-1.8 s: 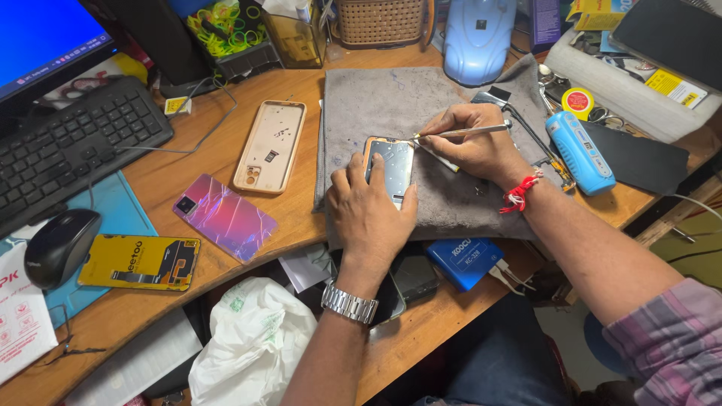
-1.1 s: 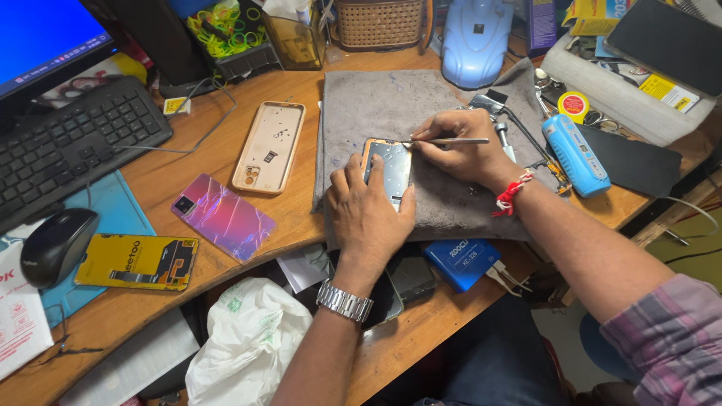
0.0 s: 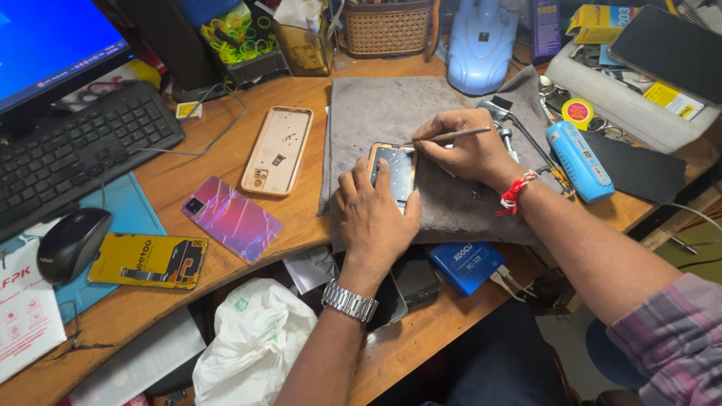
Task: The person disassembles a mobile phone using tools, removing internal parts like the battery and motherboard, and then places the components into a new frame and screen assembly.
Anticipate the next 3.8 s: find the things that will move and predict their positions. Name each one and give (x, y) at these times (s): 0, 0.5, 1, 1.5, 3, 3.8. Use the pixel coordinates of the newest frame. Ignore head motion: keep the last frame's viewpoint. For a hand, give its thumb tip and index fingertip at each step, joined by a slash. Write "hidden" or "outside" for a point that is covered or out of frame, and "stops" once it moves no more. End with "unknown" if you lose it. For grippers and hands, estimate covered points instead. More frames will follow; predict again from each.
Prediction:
thin metal scalpel: (451, 135) (435, 134) (432, 136) (421, 137) (416, 133) (416, 132)
right hand: (420, 142)/(421, 137) (406, 143)/(408, 139) (405, 142)/(408, 139) (400, 146)/(405, 141) (383, 152)/(382, 149) (392, 141)/(391, 136)

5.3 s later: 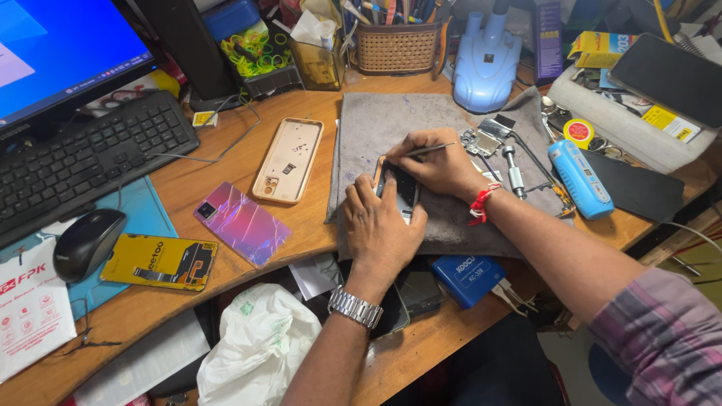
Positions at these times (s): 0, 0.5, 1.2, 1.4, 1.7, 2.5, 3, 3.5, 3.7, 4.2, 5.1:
thin metal scalpel: (421, 151) (419, 154) (592, 195) (531, 210) (505, 209) (477, 202) (491, 202) (479, 203) (478, 202) (436, 188) (652, 123)
left hand: (421, 208)/(388, 180) (422, 211)/(389, 185) (408, 234)/(420, 181) (381, 221)/(413, 182) (393, 201)/(357, 166) (423, 216)/(374, 174) (422, 216)/(373, 175) (422, 215)/(374, 174) (422, 216)/(373, 175) (421, 219)/(375, 176) (420, 214)/(370, 172)
right hand: (397, 161)/(399, 157) (392, 161)/(394, 157) (506, 179)/(502, 170) (478, 202)/(477, 195) (470, 203)/(473, 197) (452, 198)/(453, 192) (462, 200)/(468, 196) (455, 200)/(456, 197) (444, 200)/(441, 190) (417, 191)/(413, 179) (590, 125)/(592, 115)

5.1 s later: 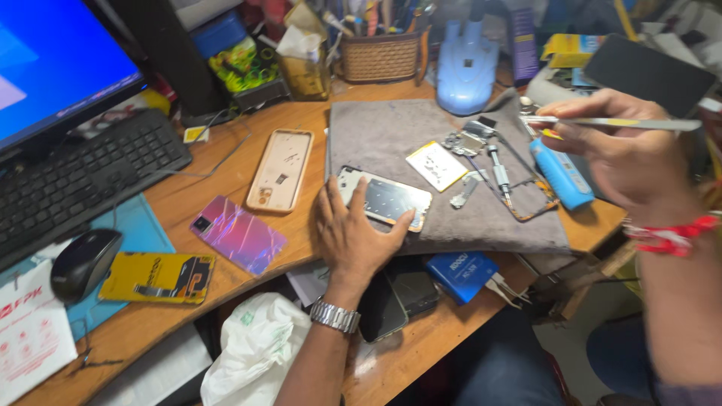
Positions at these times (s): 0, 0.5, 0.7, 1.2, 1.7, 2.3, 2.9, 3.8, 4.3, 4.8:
gold-edged phone frame: (382, 198) (369, 193) (366, 195) (402, 210) (392, 216) (409, 223) (398, 230) (405, 235) stops
thin metal scalpel: (611, 123) (559, 185) (559, 220) stops
pink toothbrush: hidden hidden hidden hidden outside (484, 333) (478, 268) (469, 169) (453, 162) (470, 148)
left hand: (411, 217)/(361, 178) (355, 227)/(371, 160) (340, 232)/(367, 166) (394, 236)/(400, 187) (371, 256)/(327, 189) (408, 254)/(375, 210) (407, 261)/(372, 231) (410, 266)/(373, 232) stops
right hand: (565, 127)/(567, 118) (530, 194)/(539, 183) (541, 164)/(550, 153) (508, 104)/(512, 93) outside (486, 332)/(473, 305) (424, 206)/(414, 200) (422, 196)/(415, 189) (417, 198)/(407, 195) (423, 187)/(419, 183)

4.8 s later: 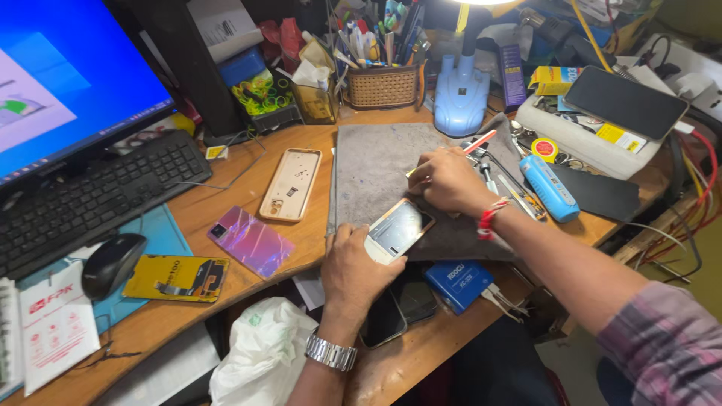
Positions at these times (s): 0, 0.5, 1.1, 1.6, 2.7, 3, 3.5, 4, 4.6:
gold-edged phone frame: (398, 231) (392, 235) (390, 238) (397, 213) (388, 217) (386, 217) (386, 215) (391, 216) (387, 245)
pink toothbrush: (457, 153) (420, 171) (417, 179) (463, 147) (406, 176) (411, 173) (419, 167) (454, 197) (435, 229)
left hand: (402, 260)/(369, 230) (400, 258)/(372, 230) (404, 258)/(338, 203) (392, 245)/(349, 169) (391, 226)/(346, 201) (391, 221)/(324, 203) (391, 222)/(328, 210) (392, 225)/(332, 212) (345, 223)/(395, 209)
right hand: (415, 190)/(412, 186) (391, 215)/(385, 213) (387, 221)/(378, 218) (435, 159)/(435, 149) (372, 184)/(373, 182) (354, 188)/(352, 187) (368, 180)/(370, 177) (406, 200)/(416, 191) (409, 241)/(407, 243)

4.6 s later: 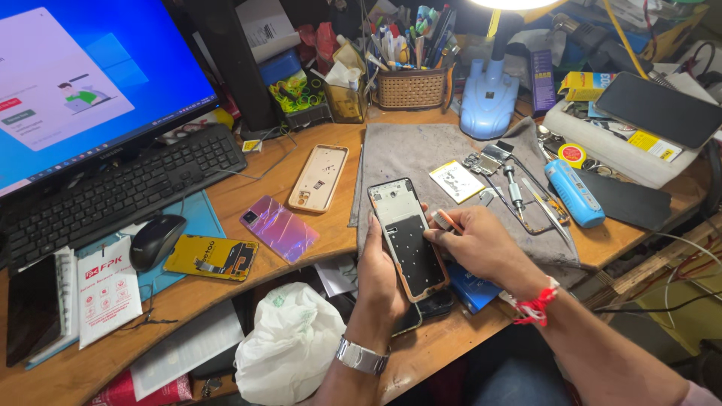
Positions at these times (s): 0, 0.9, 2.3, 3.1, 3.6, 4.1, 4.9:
gold-edged phone frame: (408, 239) (453, 283) (421, 254) (438, 266) (421, 237) (409, 216) (385, 187)
pink toothbrush: (456, 227) (492, 201) (498, 243) (498, 207) (491, 271) (484, 339) (469, 238)
left hand: (370, 216)/(417, 205) (414, 228)/(480, 243) (359, 203)/(456, 223) (407, 221)/(455, 228) (381, 206)/(437, 203) (358, 193)/(411, 172) (335, 168)/(382, 144)
right hand: (430, 237)/(428, 240) (426, 205)/(423, 197) (409, 254)/(403, 246) (444, 228)/(450, 221) (454, 283)/(453, 270) (428, 280)/(427, 267) (462, 214)/(460, 207)

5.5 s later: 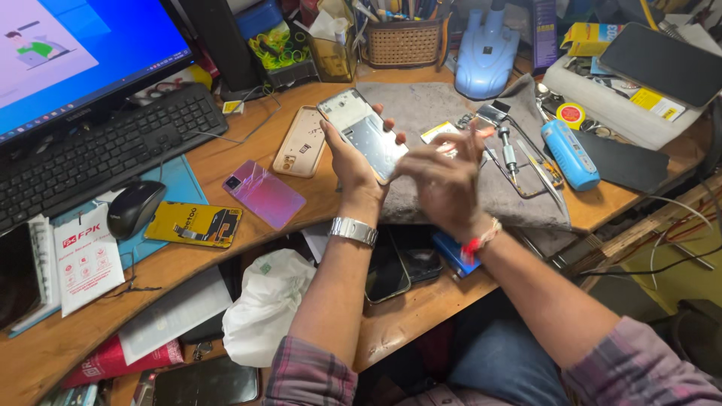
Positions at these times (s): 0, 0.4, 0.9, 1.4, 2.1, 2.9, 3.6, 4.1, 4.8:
gold-edged phone frame: (365, 134) (355, 132) (341, 131) (338, 141) (339, 140) (333, 143) (401, 180) (401, 187) (407, 188)
pink toothbrush: (453, 144) (456, 144) (465, 179) (448, 194) (458, 191) (475, 170) (487, 200) (476, 201) (470, 201)
left hand: (321, 126)/(362, 106) (307, 121)/(349, 99) (279, 128)/(329, 87) (278, 141)/(323, 105) (273, 143)/(320, 102) (270, 159)/(308, 109) (409, 219)/(386, 145) (422, 204)/(391, 150) (425, 199)/(392, 154)
right hand: (406, 167)/(393, 172) (412, 167)/(400, 171) (427, 174)/(431, 162) (398, 185)/(397, 177) (409, 186)/(412, 176) (453, 161)/(444, 150) (434, 172)/(441, 180) (448, 157)/(434, 163) (427, 167)/(432, 173)

